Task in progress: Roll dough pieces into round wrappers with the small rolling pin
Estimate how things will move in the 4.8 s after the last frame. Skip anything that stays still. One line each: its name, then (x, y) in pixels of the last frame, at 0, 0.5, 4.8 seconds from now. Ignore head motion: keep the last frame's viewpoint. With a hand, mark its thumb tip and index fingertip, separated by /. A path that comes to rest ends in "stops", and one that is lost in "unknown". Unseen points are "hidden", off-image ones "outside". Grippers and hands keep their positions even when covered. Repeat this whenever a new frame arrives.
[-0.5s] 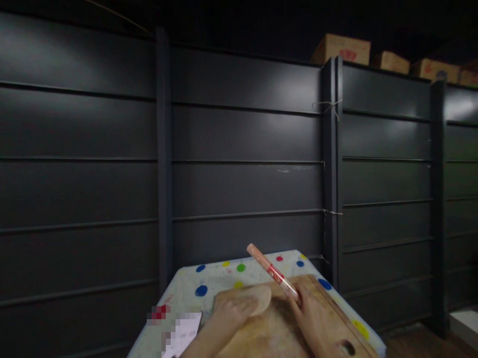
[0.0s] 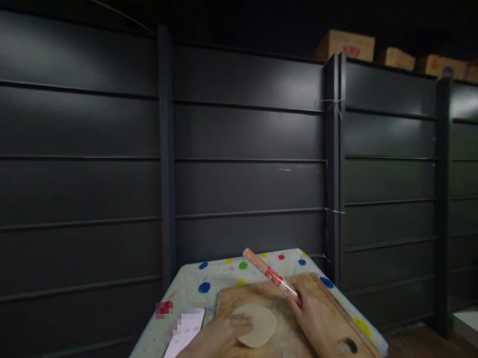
small wooden rolling pin with red label: (276, 279) (273, 283) (260, 327)
flat round dough wrapper: hidden (249, 318) (253, 330)
right hand: (291, 295)/(291, 292) (288, 297)/(288, 294) (268, 301)/(269, 288)

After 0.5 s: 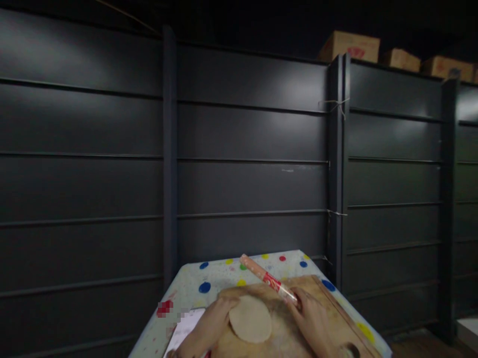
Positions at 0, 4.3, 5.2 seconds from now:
small wooden rolling pin with red label: (275, 284) (261, 329) (262, 321)
flat round dough wrapper: (250, 319) (254, 332) (254, 332)
left hand: (232, 313)/(244, 305) (256, 312)/(255, 302) (249, 306)/(248, 297)
right hand: (290, 299)/(289, 296) (269, 302)/(270, 289) (271, 296)/(273, 286)

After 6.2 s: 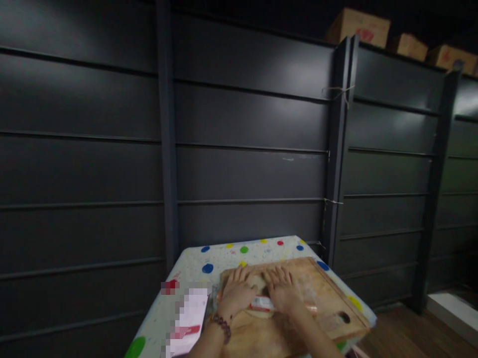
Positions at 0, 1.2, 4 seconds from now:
small wooden rolling pin with red label: (264, 303) (262, 291) (266, 289)
flat round dough wrapper: (260, 298) (260, 298) (262, 311)
left hand: (252, 289)/(256, 277) (254, 266)/(249, 251) (263, 310)/(273, 293)
right hand: (273, 285)/(266, 273) (271, 256)/(270, 248) (274, 299)/(271, 289)

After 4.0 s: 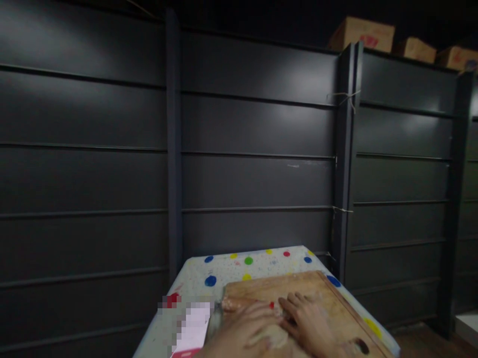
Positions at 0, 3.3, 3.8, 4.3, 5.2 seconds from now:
left hand: (269, 335)/(279, 315) (255, 295)/(255, 290) unknown
right hand: (281, 319)/(277, 307) (304, 300)/(296, 294) (301, 289)/(298, 285) (289, 300)/(285, 294) (289, 295)/(284, 288)

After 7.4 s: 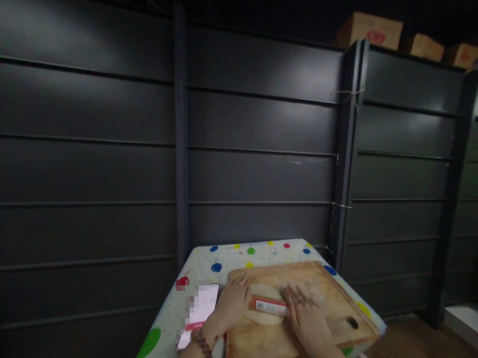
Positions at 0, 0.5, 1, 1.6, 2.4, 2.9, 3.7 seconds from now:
small wooden rolling pin with red label: (270, 306) (269, 308) (271, 311) (270, 315) (270, 320) (270, 315) (268, 300)
left hand: (245, 293)/(251, 284) (267, 281)/(265, 267) (268, 286)/(267, 272) (263, 290)/(267, 279) (257, 294)/(262, 276) (260, 287)/(262, 272) (263, 267)/(263, 264)
right hand: (296, 312)/(285, 293) (272, 280)/(269, 271) (270, 292)/(264, 279) (269, 299)/(263, 288) (269, 304)/(262, 288) (267, 300)/(260, 287) (268, 271)/(265, 270)

